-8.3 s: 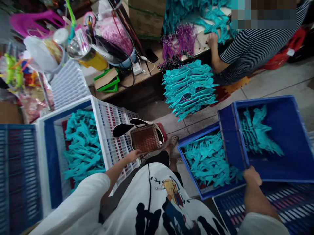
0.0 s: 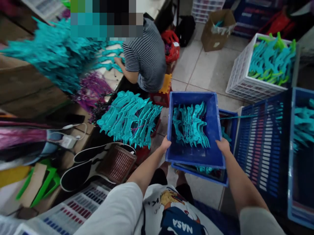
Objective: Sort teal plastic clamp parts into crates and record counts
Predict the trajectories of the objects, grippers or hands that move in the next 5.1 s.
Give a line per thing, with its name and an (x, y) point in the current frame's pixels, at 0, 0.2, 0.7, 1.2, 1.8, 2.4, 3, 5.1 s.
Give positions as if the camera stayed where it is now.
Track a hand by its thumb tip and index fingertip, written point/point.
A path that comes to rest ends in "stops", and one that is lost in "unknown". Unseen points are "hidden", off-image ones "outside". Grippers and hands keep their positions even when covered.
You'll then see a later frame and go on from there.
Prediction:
solid blue bin with stacked teal parts: (194, 129) (199, 139) (220, 184) outside outside (110, 210) (111, 185) (111, 213)
left hand: (173, 144)/(172, 136) (174, 150)/(173, 141) (178, 214)/(171, 189) outside outside outside (115, 227)/(111, 218) unknown
right hand: (216, 140)/(216, 138) (225, 150)/(226, 150) (263, 199)/(262, 196) outside/(259, 223) (155, 227)/(159, 221) unknown

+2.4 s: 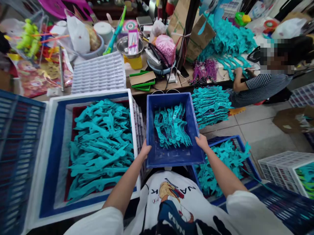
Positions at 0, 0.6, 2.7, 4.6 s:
solid blue bin with stacked teal parts: (173, 129) (171, 117) (170, 131) (185, 128)
left hand: (152, 148)/(150, 138) (156, 139)/(153, 133) unknown

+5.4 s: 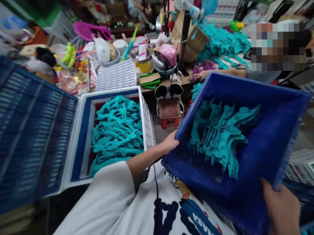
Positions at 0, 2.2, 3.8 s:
solid blue bin with stacked teal parts: (235, 144) (135, 82) hidden
left hand: (178, 144)/(183, 132) (148, 127)/(152, 113) (278, 204)/(266, 194)
right hand: (261, 176)/(267, 189) (165, 113)/(166, 105) (275, 234)/outside

